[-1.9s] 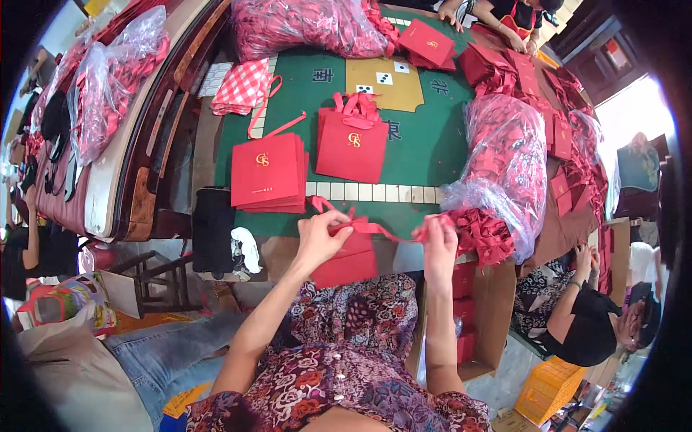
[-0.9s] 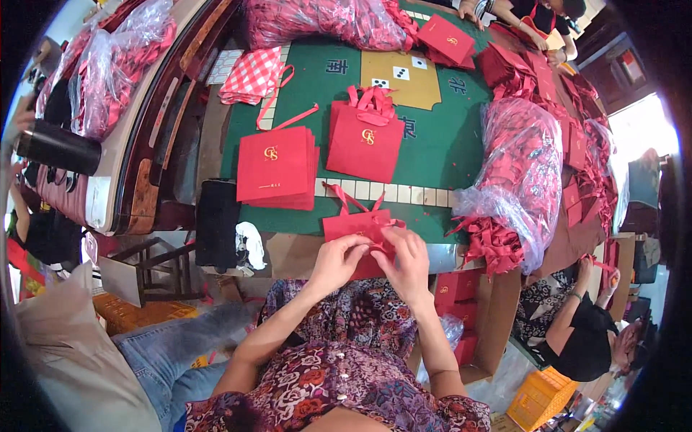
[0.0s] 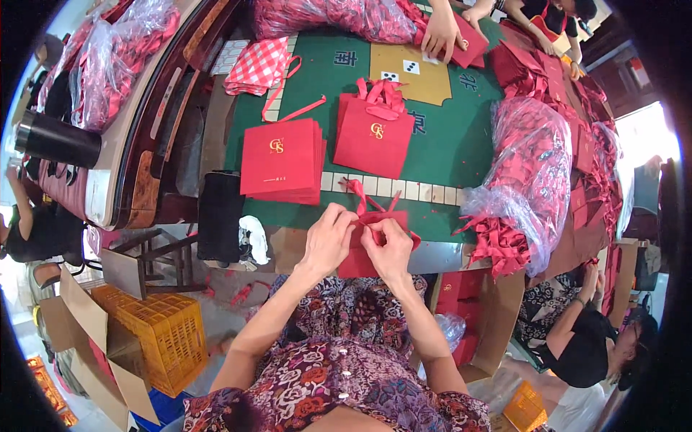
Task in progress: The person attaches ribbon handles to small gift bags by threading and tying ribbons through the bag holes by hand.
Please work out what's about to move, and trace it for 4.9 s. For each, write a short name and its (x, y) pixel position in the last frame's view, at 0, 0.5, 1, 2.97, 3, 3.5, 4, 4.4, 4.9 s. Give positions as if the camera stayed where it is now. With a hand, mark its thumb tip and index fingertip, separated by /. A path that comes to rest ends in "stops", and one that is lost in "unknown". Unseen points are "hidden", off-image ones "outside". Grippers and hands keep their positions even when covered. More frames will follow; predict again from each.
red paper gift bag: (365, 245) (368, 244) (370, 249) (380, 251) (380, 251) (390, 246) (381, 238) (371, 140) (375, 149)
red satin ribbon: (378, 235) (378, 238) (371, 230) (391, 253) (391, 253) (402, 242) (401, 201) (381, 111) (379, 123)
left hand: (351, 228)/(353, 217) (353, 226)/(357, 220) (363, 227)/(357, 218) (386, 210)/(384, 209) (386, 211)/(384, 210) (379, 252)/(368, 218) (369, 239)/(362, 203) (362, 145)/(342, 111) (330, 191)/(336, 150)
right hand: (366, 230)/(374, 230) (364, 233)/(373, 234) (377, 227)/(381, 217) (397, 203)/(395, 199) (397, 203)/(395, 199) (422, 187)/(418, 189) (438, 193)/(437, 182) (424, 241)/(423, 234) (459, 236)/(460, 223)

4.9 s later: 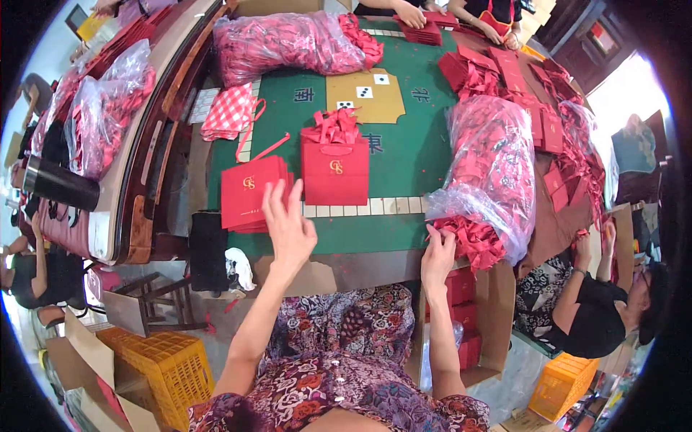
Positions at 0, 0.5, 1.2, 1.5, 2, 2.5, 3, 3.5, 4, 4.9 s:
red paper gift bag: (251, 192) (283, 217) (342, 253) (349, 260) (348, 260) (347, 265) (345, 264) (347, 265) (340, 255) (338, 258)
red satin ribbon: hidden (425, 232) (377, 286) (379, 290) (368, 246) (366, 247) (387, 268) (383, 272) (371, 247) (363, 242)
left hand: (300, 218)/(298, 180) (307, 250)/(315, 225) (350, 261)/(348, 236) (355, 249)/(353, 224) (353, 243)/(354, 236) (357, 244)/(355, 237) (364, 253)/(363, 246) (371, 257)/(369, 250) (353, 236)/(349, 229) (363, 237)/(368, 243)
right hand: (433, 241)/(431, 228) (406, 254)/(410, 250) (375, 254)/(378, 249) (368, 242)/(372, 240) (363, 244)/(370, 243) (367, 244)/(368, 236) (375, 238)/(374, 239) (376, 223)/(375, 224) (392, 262)/(386, 249) (369, 281)/(364, 273)

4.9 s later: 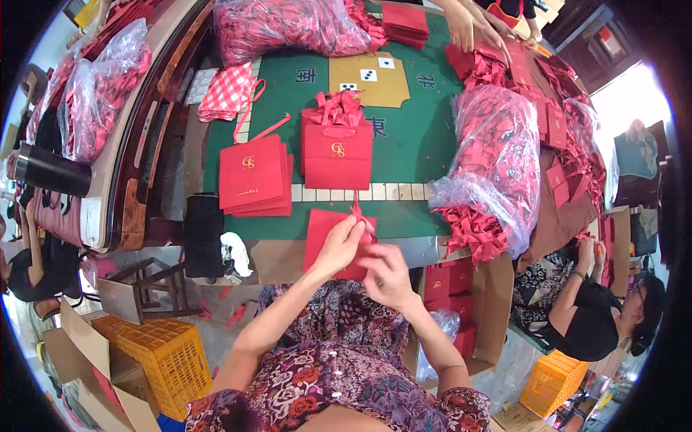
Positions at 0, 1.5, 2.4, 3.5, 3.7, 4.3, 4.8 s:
red paper gift bag: (338, 244) (353, 247) (362, 255) (361, 259) (362, 259) (362, 255) (367, 242)
red satin ribbon: (365, 229) (364, 213) (360, 235) (366, 243) (369, 245) (367, 243) (371, 220)
left hand: (365, 224)/(370, 229) (338, 232)/(341, 218) (352, 235)/(349, 229) (348, 222)/(347, 215) (359, 217)/(351, 212) (365, 217)/(361, 216) (356, 246)/(342, 199)
right hand: (370, 269)/(366, 261) (354, 233)/(359, 235) (366, 224)/(370, 221) (385, 197)/(389, 199) (378, 208)/(388, 210) (372, 209)/(370, 206) (387, 187)/(383, 190)

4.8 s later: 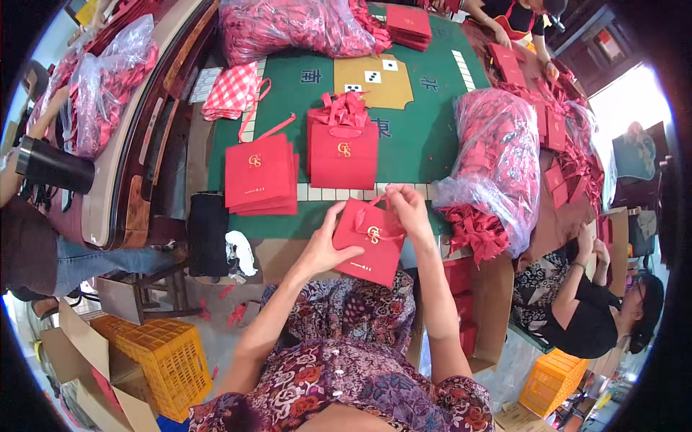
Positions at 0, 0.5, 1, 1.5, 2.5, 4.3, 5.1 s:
red paper gift bag: (369, 243) (355, 256) (331, 226) (331, 246) (340, 256) (343, 260) (343, 251)
red satin ribbon: (373, 221) (382, 194) (357, 202) (341, 203) stops
red satin ribbon: hidden hidden hidden hidden (409, 243) (375, 260) (365, 234)
left hand: (358, 247)/(345, 201) (345, 262)/(336, 215) (326, 241)/(321, 220) (356, 271)/(363, 257) (352, 244)/(342, 224) (360, 247)/(361, 241) (354, 233)/(351, 225)
right hand: (388, 189)/(385, 192) (388, 172)/(384, 174) (351, 222)/(353, 204) (436, 222)/(436, 209) (359, 250)/(361, 244) (369, 235)/(368, 234) (381, 238)/(380, 232)

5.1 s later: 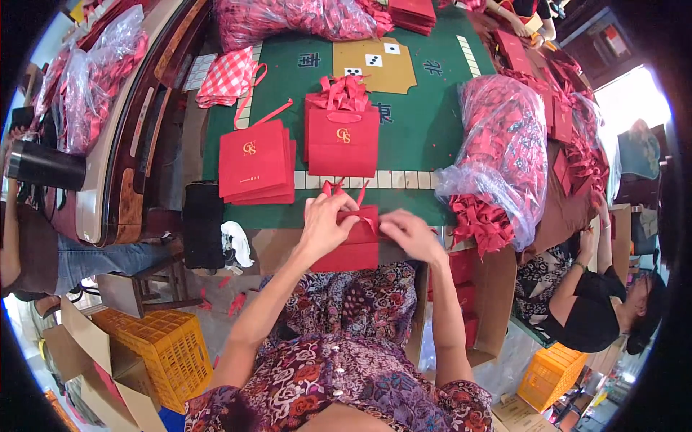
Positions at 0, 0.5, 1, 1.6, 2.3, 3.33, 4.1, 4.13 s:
red paper gift bag: (344, 239) (349, 229) (349, 229) (349, 229) (349, 232) (355, 240) (357, 247) (358, 247)
red satin ribbon: (368, 221) (380, 220) (380, 244) (374, 232) (360, 224) (358, 229) (365, 256) (365, 255)
left hand: (356, 220)/(353, 211) (364, 225)/(360, 210) (371, 274)/(373, 271) (356, 266)/(366, 264) (328, 221)/(324, 197) (337, 227)/(341, 220) (349, 229)/(346, 227) (349, 229)/(346, 227)
right hand: (384, 225)/(383, 219) (383, 230)/(381, 231) (383, 228)/(380, 224) (365, 281)/(361, 270) (347, 223)/(350, 218) (348, 223)/(355, 223) (354, 220)/(351, 222) (353, 219)/(350, 221)

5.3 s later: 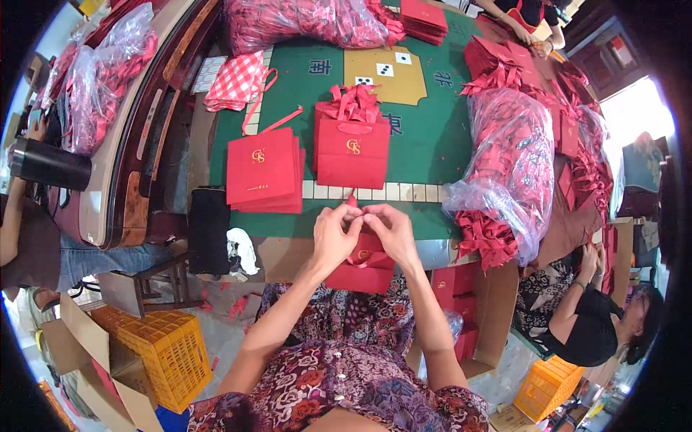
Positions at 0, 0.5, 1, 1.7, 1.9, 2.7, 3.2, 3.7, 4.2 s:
red paper gift bag: (361, 261) (367, 245) (368, 259) (349, 151) (351, 156) (346, 161) stops
red paper gift bag: (259, 166) (259, 166) (259, 166) (259, 166) (259, 166) (258, 168) (336, 243) (349, 249) (353, 253)
red satin ribbon: (351, 201) (376, 200) (393, 202) (354, 108) (350, 117) stops
red satin ribbon: (368, 260) (376, 233) (382, 227) (351, 124) (348, 134) stops
red satin ribbon: hidden hidden hidden hidden hidden (453, 247) (434, 250) (429, 248) (426, 248)
left hand: (361, 220)/(356, 214) (363, 247)/(353, 213) (357, 266)/(344, 226) (334, 161)/(309, 133) (340, 169)/(325, 137) (298, 198)/(279, 164) (343, 271)/(357, 251) (359, 240)/(353, 212) (361, 238)/(363, 228)
right hand: (367, 216)/(365, 212) (395, 202)/(389, 201) (409, 177)/(408, 169) (416, 254)/(417, 249) (444, 258)/(447, 249) (396, 252)/(399, 246) (387, 239)/(390, 234) (379, 236)/(383, 233) (373, 233)/(378, 236)

